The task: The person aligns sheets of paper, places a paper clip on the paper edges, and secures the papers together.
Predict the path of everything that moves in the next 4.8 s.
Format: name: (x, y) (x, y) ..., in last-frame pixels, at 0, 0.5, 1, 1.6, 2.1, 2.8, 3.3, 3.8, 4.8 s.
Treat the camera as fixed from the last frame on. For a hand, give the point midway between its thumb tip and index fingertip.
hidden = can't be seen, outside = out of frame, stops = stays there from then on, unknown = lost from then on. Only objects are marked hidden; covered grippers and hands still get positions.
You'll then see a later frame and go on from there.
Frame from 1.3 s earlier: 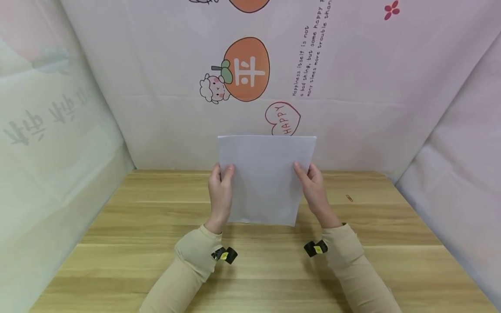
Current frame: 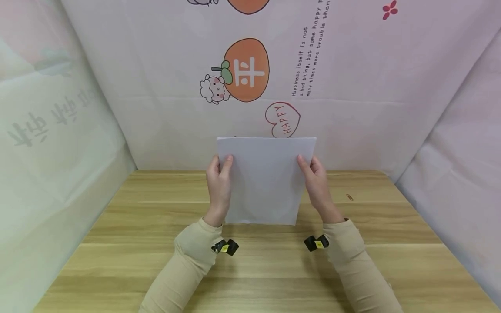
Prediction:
left hand: (236, 158) (234, 154) (237, 150) (236, 143) (235, 140) (241, 142) stops
right hand: (303, 154) (305, 148) (306, 146) (304, 145) (304, 140) (308, 144) stops

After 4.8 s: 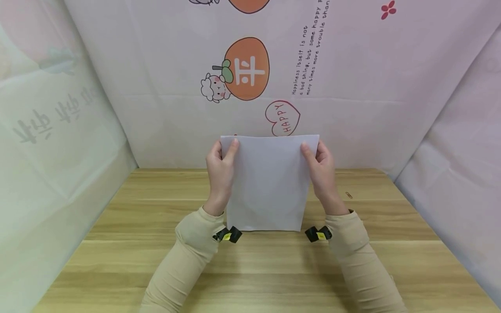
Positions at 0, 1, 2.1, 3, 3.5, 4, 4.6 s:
left hand: (242, 142) (233, 147) stops
right hand: (307, 143) (306, 144) (312, 147) (324, 166) (327, 175) (328, 180) (336, 183)

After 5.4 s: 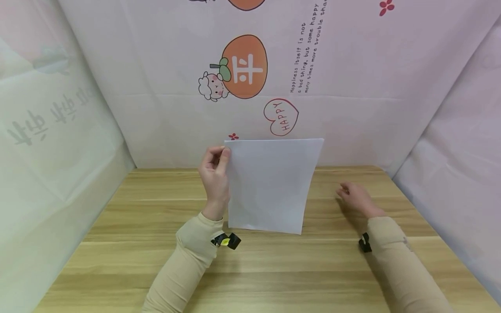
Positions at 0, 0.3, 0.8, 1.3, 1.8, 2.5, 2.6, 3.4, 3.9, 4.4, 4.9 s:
right hand: (344, 187) (347, 188) (350, 191) (351, 192) stops

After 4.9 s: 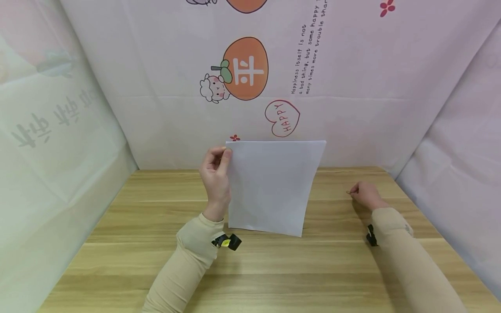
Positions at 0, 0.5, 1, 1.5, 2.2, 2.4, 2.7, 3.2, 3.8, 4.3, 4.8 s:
small paper clip: (348, 193) (351, 194) (350, 193) (351, 192) (351, 191) (351, 191) (351, 191) (349, 189) (346, 187) (344, 184) (341, 182)
right hand: (357, 195) (357, 193) (355, 192) (356, 191) (356, 187) (356, 187) (355, 185) (354, 184) (351, 182) (349, 179) (346, 177)

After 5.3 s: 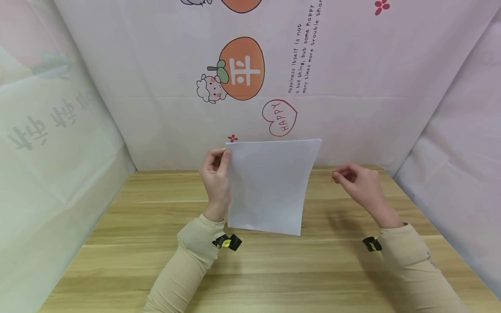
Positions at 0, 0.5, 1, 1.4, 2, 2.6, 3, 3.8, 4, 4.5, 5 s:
small paper clip: (333, 179) (328, 176) (323, 173) (318, 171) (308, 168) (298, 164) (292, 161) (282, 153) (279, 150) (272, 148) (266, 146)
right hand: (340, 174) (333, 171) (329, 169) (325, 168) (315, 165) (305, 160) (298, 157) (289, 149) (286, 145) (279, 142) (272, 142)

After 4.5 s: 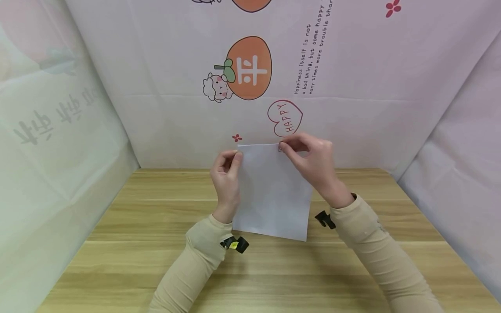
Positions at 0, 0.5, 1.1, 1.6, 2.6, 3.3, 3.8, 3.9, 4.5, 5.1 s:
small paper clip: (279, 149) (273, 146) (269, 143) (264, 141) (259, 142) (260, 144) stops
right hand: (286, 143) (280, 143) (276, 138) (270, 137) (266, 139) stops

